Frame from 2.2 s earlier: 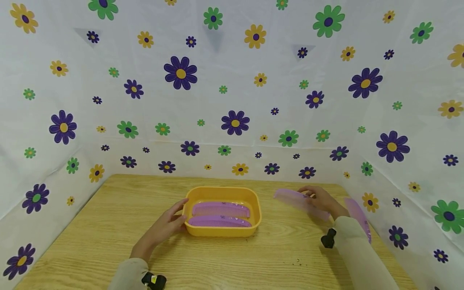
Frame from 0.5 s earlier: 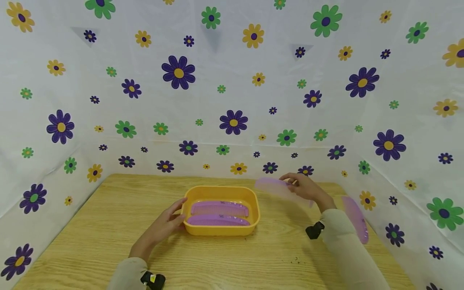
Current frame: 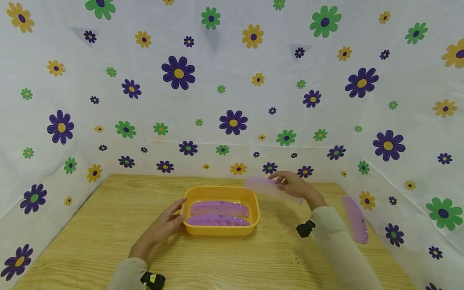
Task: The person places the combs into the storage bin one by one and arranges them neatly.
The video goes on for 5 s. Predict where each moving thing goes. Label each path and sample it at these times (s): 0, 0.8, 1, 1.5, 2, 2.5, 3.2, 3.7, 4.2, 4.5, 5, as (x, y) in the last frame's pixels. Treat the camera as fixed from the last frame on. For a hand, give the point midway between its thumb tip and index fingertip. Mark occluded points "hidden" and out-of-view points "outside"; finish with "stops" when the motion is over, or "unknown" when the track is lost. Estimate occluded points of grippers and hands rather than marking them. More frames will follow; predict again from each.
translucent purple comb: (273, 189) (258, 190) (253, 191) (245, 193) (238, 196) (230, 198) (223, 200) (219, 202) stops
right hand: (273, 182) (257, 183) (253, 184) (247, 186) (240, 188) (232, 190) (225, 193) (221, 195) stops

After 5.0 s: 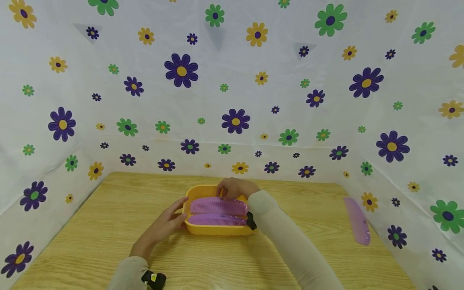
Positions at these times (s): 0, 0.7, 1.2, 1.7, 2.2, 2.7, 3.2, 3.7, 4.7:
right hand: (223, 197) (232, 195) (243, 190) (263, 189) (289, 192) (318, 199) (337, 205) (347, 210) unknown

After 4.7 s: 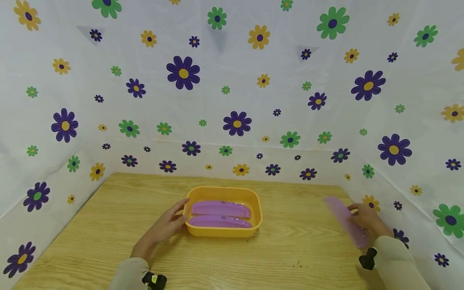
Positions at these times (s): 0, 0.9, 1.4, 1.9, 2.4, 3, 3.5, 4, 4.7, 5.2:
translucent purple comb: hidden (314, 205) (292, 200) (273, 199) (258, 204) (249, 205) (244, 206) (239, 208) (233, 209) (229, 211)

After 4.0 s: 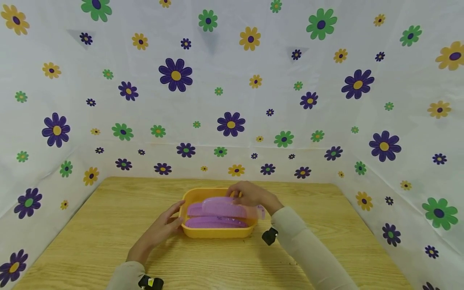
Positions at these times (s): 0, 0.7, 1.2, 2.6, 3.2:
translucent purple comb: (233, 207) (227, 208) (223, 210) (218, 216) (216, 218)
right hand: (231, 198) (226, 199) (221, 200) (216, 209) (215, 211)

